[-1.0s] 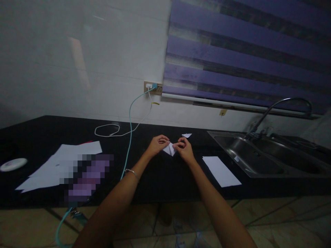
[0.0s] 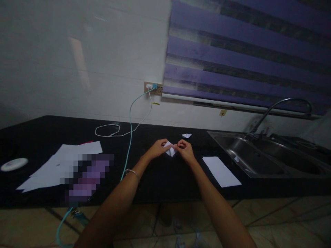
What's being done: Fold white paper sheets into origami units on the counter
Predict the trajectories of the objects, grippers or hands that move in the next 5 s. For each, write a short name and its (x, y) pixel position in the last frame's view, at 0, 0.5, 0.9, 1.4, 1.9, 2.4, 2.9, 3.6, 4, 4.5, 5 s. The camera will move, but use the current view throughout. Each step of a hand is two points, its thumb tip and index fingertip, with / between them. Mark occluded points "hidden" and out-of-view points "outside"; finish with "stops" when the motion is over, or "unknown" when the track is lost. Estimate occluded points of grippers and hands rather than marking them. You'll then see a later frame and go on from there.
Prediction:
folded white paper piece: (170, 150) (170, 149) (170, 149) (173, 145) (171, 146) (173, 142) (171, 142) (170, 140) stops
left hand: (172, 146)/(170, 148) (173, 148)/(172, 154) (174, 151)/(173, 154) (174, 151)/(172, 155) (174, 151)/(167, 158) (169, 142)/(169, 142) (169, 142)/(169, 142) (169, 140)/(170, 141) (169, 141)/(167, 140) (169, 140)/(165, 137) (172, 144)/(172, 142)
right hand: (174, 146)/(179, 147) (174, 146)/(179, 147) (174, 146)/(179, 147) (177, 143)/(182, 145) (176, 144)/(181, 145) (174, 146)/(174, 143) (176, 143)/(174, 141) (176, 144)/(175, 143) (175, 144)/(176, 141) (176, 143)/(175, 142) (174, 144)/(174, 142)

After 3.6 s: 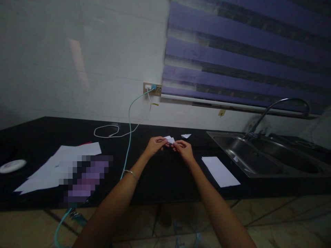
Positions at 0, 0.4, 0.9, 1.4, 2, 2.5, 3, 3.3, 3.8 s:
folded white paper piece: (169, 140) (170, 140) (169, 140) (168, 140) (168, 141) (168, 143) (170, 142) (171, 142) (168, 147)
left hand: (168, 140)/(169, 141) (168, 141)/(166, 140) (168, 141)/(164, 137) (171, 144)/(171, 142) (171, 145)/(170, 148) (172, 148)/(172, 149) (171, 145)/(170, 150) (168, 141)/(169, 149) (170, 142)/(168, 147)
right hand: (175, 144)/(174, 143) (174, 144)/(175, 141) (175, 143)/(174, 142) (173, 144)/(173, 143) (171, 145)/(171, 149) (173, 145)/(173, 147) (174, 144)/(174, 146) (174, 144)/(174, 145) (169, 150)/(170, 149)

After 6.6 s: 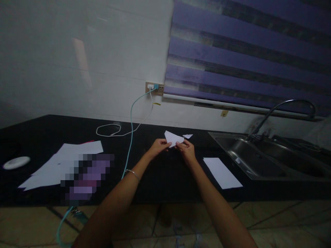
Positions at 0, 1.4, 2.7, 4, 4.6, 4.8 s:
folded white paper piece: (173, 139) (168, 139) (169, 142) (169, 144) stops
right hand: (177, 143)/(177, 140) (172, 146)/(170, 144) (174, 146)/(172, 141) (175, 146)/(174, 145) stops

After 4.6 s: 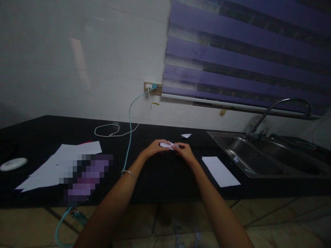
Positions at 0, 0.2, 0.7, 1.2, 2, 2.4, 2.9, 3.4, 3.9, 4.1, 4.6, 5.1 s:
left hand: (169, 149)/(171, 145) (169, 148)/(171, 147) (170, 147)/(172, 145) (169, 146)/(169, 147) (168, 144)/(168, 147) (168, 142)/(170, 146) (167, 141)/(168, 140) (166, 140)/(168, 139) (169, 145)/(169, 138) (171, 148)/(170, 146) (171, 148)/(168, 151) (170, 147)/(168, 150)
right hand: (174, 146)/(173, 146) (174, 146)/(173, 146) (175, 144)/(174, 143) (173, 147)/(171, 145) (173, 146)/(172, 146) (176, 144)/(174, 143) (177, 144)/(177, 142) (177, 144)/(179, 140) (173, 147)/(175, 142) (172, 147)/(173, 144) (171, 148)/(172, 146) (173, 149)/(173, 146)

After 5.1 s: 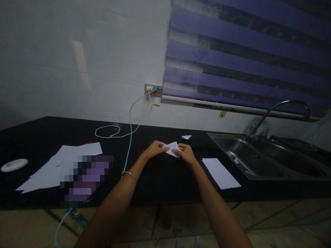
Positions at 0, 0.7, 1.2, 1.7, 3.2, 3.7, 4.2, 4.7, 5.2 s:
left hand: (170, 149)/(168, 152) (163, 136)/(165, 144) (166, 142)/(168, 146) (169, 144)/(169, 148) (166, 148)/(170, 145) (165, 148)/(169, 148) (166, 143)/(169, 153) (171, 151)/(166, 160) (172, 151)/(170, 158)
right hand: (173, 150)/(174, 148) (174, 147)/(174, 149) (179, 148)/(174, 144) (180, 142)/(177, 140) (176, 148)/(174, 145) (177, 150)/(174, 146) (175, 150)/(172, 149) (174, 150)/(173, 141) (173, 149)/(171, 149)

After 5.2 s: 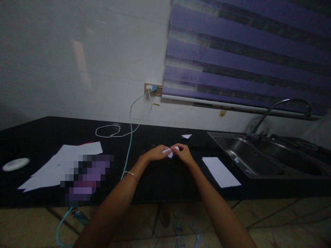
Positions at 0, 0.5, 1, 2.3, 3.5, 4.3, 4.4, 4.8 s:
left hand: (172, 150)/(170, 157) (170, 149)/(165, 161) (169, 149)/(165, 163) (175, 156)/(172, 158) (175, 150)/(173, 154) stops
right hand: (173, 148)/(171, 148) (173, 147)/(173, 151) (177, 144)/(177, 152) (173, 147)/(174, 154) (176, 146)/(174, 147) stops

